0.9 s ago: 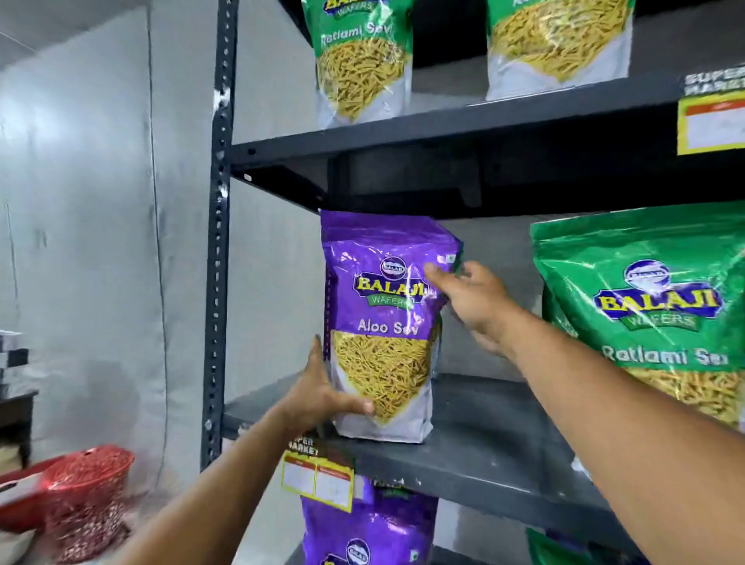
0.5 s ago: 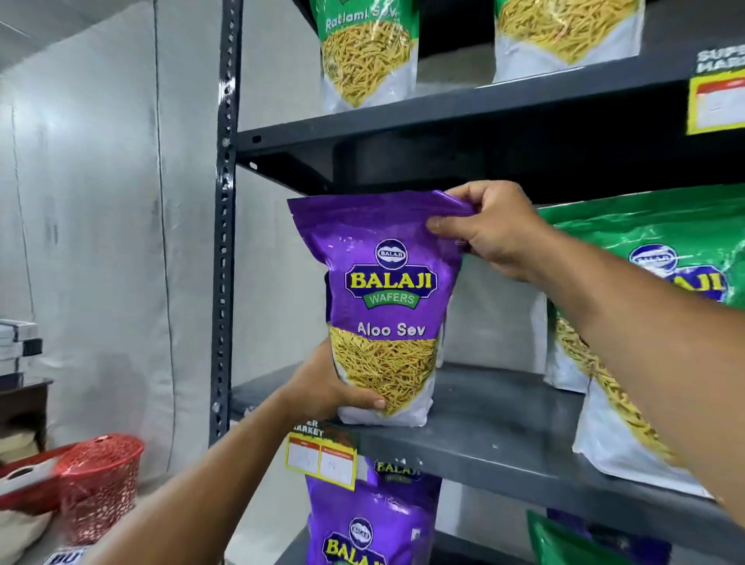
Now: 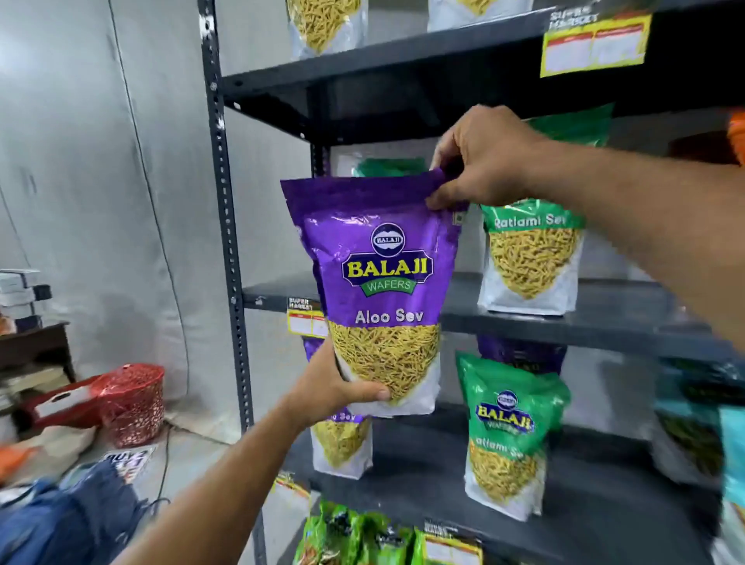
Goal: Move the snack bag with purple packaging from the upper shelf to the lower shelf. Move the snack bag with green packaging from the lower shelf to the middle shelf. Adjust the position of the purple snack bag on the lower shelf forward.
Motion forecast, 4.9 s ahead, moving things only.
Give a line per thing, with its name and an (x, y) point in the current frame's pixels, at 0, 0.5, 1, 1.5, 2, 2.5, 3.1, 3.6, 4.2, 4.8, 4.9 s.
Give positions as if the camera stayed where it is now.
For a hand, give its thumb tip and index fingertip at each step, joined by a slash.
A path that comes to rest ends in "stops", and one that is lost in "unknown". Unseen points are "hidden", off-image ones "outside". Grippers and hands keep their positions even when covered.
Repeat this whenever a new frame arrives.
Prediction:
purple Aloo Sev snack bag: (382, 294) (400, 452) (408, 431) (413, 423) stops
green Ratlami Sev snack bag: (509, 436) (509, 436) (509, 436) (502, 432) (511, 435) (544, 461) (519, 402) (428, 210) (381, 219) (383, 226) (383, 226)
left hand: (386, 411)/(375, 360) (417, 539)/(389, 480) (415, 504)/(395, 455) (479, 549)/(439, 486) (502, 521)/(478, 465) outside/(514, 528) outside/(472, 481) (414, 332)/(398, 295) (379, 298)/(361, 282) (373, 375)/(328, 338) (380, 418)/(336, 378)

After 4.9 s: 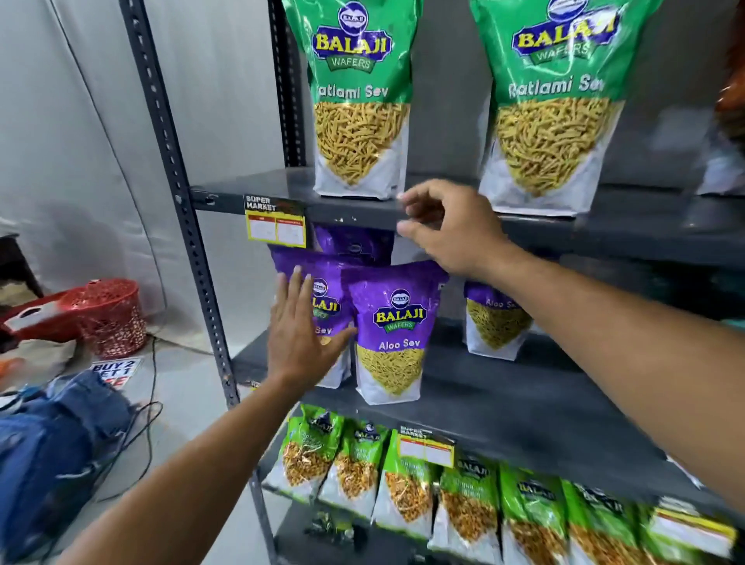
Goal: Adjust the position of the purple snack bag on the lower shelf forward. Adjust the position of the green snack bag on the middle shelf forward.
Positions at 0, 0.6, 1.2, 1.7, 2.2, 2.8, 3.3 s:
purple Aloo Sev snack bag: (392, 333) (392, 332) (490, 347) (503, 350) stops
green Ratlami Sev snack bag: (359, 79) (359, 79) (359, 79) (359, 79) (359, 79) (359, 81) (302, 83)
left hand: (355, 324)/(306, 282) (398, 388)/(367, 358) (479, 400)/(458, 381) (482, 399)/(463, 370) (371, 303)/(339, 262) (330, 184)/(315, 172) (268, 183)/(280, 165)
right hand: (400, 225)/(400, 205) (417, 298)/(423, 288) (520, 310)/(522, 304) (543, 309)/(570, 301) (479, 263)/(476, 250) (400, 173)/(394, 161) (337, 173)/(340, 158)

